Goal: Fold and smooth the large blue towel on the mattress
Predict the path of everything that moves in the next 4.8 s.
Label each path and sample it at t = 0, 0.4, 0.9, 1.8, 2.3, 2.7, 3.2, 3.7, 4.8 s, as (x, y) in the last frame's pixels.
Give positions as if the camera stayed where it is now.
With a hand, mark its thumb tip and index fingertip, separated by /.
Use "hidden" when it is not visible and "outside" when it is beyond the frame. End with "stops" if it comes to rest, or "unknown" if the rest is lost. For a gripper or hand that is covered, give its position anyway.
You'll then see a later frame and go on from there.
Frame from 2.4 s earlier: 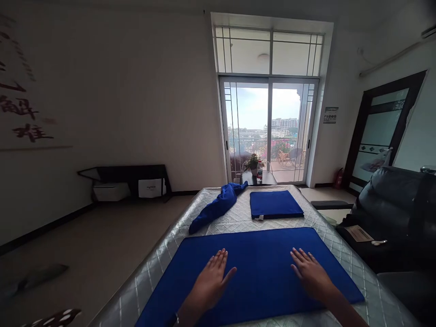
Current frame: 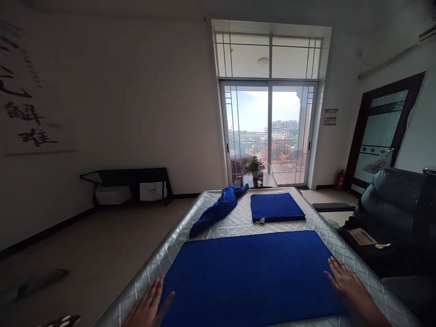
left hand: (179, 303)/(180, 277) (260, 271)/(256, 255) (258, 273)/(255, 255) unknown
right hand: (328, 282)/(323, 269) (256, 273)/(252, 257) (256, 268)/(259, 254) unknown

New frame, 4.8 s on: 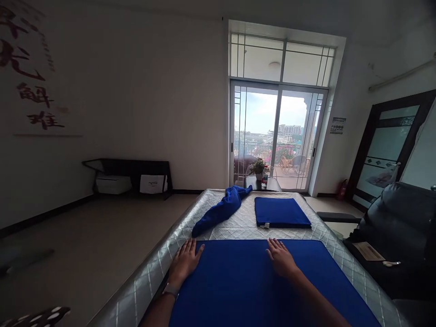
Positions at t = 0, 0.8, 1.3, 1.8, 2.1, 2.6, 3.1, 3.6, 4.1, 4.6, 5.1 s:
right hand: (267, 250)/(268, 241) (314, 252)/(316, 243) (316, 251)/(318, 243) (316, 252)/(318, 243) (316, 251)/(318, 243) (317, 250)/(312, 241) (259, 252)/(257, 242) (284, 250)/(284, 240) (317, 252)/(318, 242) (318, 251)/(319, 242) (270, 251)/(269, 240)

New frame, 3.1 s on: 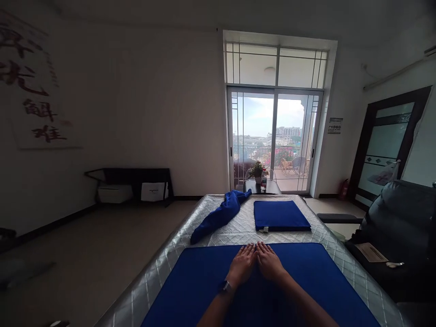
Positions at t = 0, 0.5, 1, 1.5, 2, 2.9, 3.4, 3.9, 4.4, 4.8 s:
left hand: (256, 258)/(259, 248) (251, 258)/(253, 246) (191, 264)/(198, 253) (196, 257)/(191, 248) (249, 256)/(245, 245) (234, 255)/(231, 245) (193, 257)/(187, 247) (193, 257)/(190, 247) (252, 264)/(248, 251) (261, 274)/(258, 257)
right hand: (257, 257)/(255, 247) (283, 254)/(283, 244) (317, 254)/(318, 245) (318, 254)/(319, 244) (268, 256)/(267, 244) (282, 254)/(283, 243) (317, 253)/(317, 243) (317, 254)/(318, 244) (270, 263)/(270, 251) (259, 273)/(260, 259)

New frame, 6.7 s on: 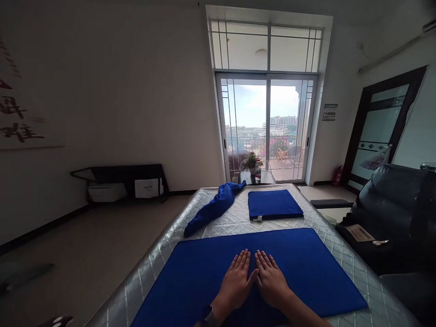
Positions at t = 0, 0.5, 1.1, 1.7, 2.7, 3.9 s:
left hand: (255, 270)/(252, 251) (256, 271)/(252, 253) (170, 299)/(181, 277) (167, 291)/(172, 267) (207, 297)/(206, 274) unknown
right hand: (252, 272)/(254, 255) (255, 271)/(256, 254) (323, 269)/(325, 254) (332, 267)/(333, 254) (297, 279)/(299, 262) (317, 278)/(314, 262)

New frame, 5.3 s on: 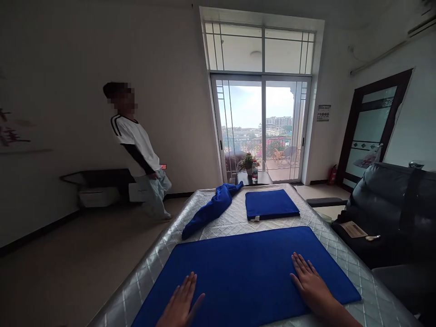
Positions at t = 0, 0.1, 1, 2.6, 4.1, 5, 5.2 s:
right hand: (291, 275)/(292, 258) (309, 278)/(308, 262) (302, 272)/(300, 258) (303, 268)/(302, 253) (325, 274)/(324, 259) (254, 266)/(256, 251) (270, 261)/(273, 247)

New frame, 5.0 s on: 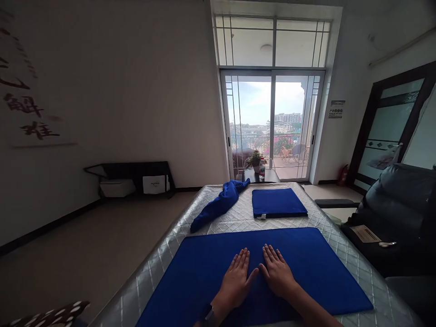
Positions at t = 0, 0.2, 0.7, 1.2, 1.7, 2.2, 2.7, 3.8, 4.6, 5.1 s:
left hand: (256, 271)/(251, 252) (235, 270)/(229, 253) (169, 294)/(181, 283) (201, 268)/(199, 255) (262, 261)/(258, 247) (210, 270)/(209, 253) (188, 267)/(183, 255) (232, 243)/(229, 233) (194, 242)/(186, 235) (219, 235)/(218, 228)
right hand: (260, 264)/(262, 249) (276, 261)/(279, 247) (329, 265)/(329, 252) (320, 262)/(318, 248) (257, 262)/(256, 247) (296, 257)/(295, 244) unknown

